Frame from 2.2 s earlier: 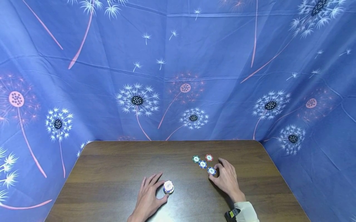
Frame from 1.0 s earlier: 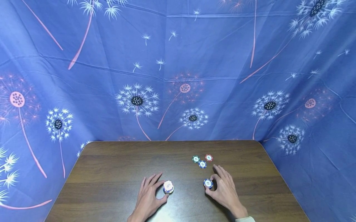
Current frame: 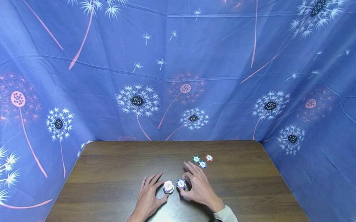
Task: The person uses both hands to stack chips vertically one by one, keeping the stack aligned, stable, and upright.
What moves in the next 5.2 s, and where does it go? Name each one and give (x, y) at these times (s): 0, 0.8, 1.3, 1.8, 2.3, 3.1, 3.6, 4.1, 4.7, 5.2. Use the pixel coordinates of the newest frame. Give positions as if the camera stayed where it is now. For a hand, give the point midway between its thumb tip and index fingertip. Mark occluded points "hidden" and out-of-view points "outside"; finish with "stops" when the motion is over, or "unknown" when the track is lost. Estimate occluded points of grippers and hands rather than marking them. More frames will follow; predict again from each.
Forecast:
blue poker chip: (181, 184) (169, 184) stops
right hand: (185, 187) (174, 188) (172, 188) (181, 184) (202, 184) (211, 171) (209, 168) (207, 167) (207, 168) (209, 172)

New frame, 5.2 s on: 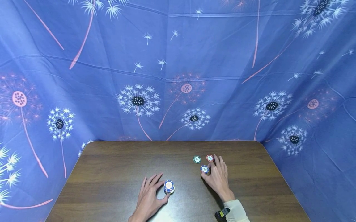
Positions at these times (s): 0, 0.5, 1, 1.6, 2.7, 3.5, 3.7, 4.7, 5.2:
blue poker chip: (205, 169) (206, 173) (209, 178) (210, 184) (177, 184) (170, 185) stops
right hand: (210, 172) (211, 176) (214, 182) (215, 188) (181, 188) (173, 188) (173, 188) (203, 183) (214, 173)

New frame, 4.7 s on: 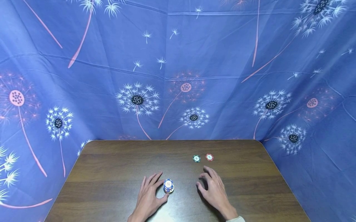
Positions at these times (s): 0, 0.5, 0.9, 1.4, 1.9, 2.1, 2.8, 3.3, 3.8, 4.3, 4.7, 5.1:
red poker chip: (209, 157) (209, 157) (209, 157) (209, 157) (209, 157) (209, 157) (210, 158) (211, 162) (213, 168) (213, 173) (209, 178) (202, 180)
right hand: (202, 182) (214, 172) (214, 165) (214, 160) (214, 159) (214, 159) (215, 160) (216, 165) (218, 171) (218, 176) (213, 181) (207, 183)

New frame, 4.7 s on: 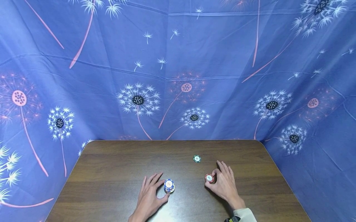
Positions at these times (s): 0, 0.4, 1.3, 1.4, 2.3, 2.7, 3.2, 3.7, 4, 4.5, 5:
red poker chip: (209, 178) (202, 180) (177, 183) (175, 184) (169, 183) stops
right hand: (214, 181) (208, 183) (181, 187) (179, 187) (173, 187) (179, 183) (197, 183) (204, 169) (204, 165) (202, 161) (202, 161)

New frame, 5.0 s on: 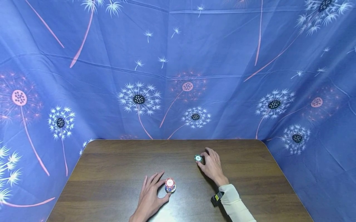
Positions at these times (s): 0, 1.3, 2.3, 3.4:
green poker chip: (199, 158) (203, 171) (193, 182) (171, 181)
right hand: (203, 160) (208, 174) (198, 186) (175, 186)

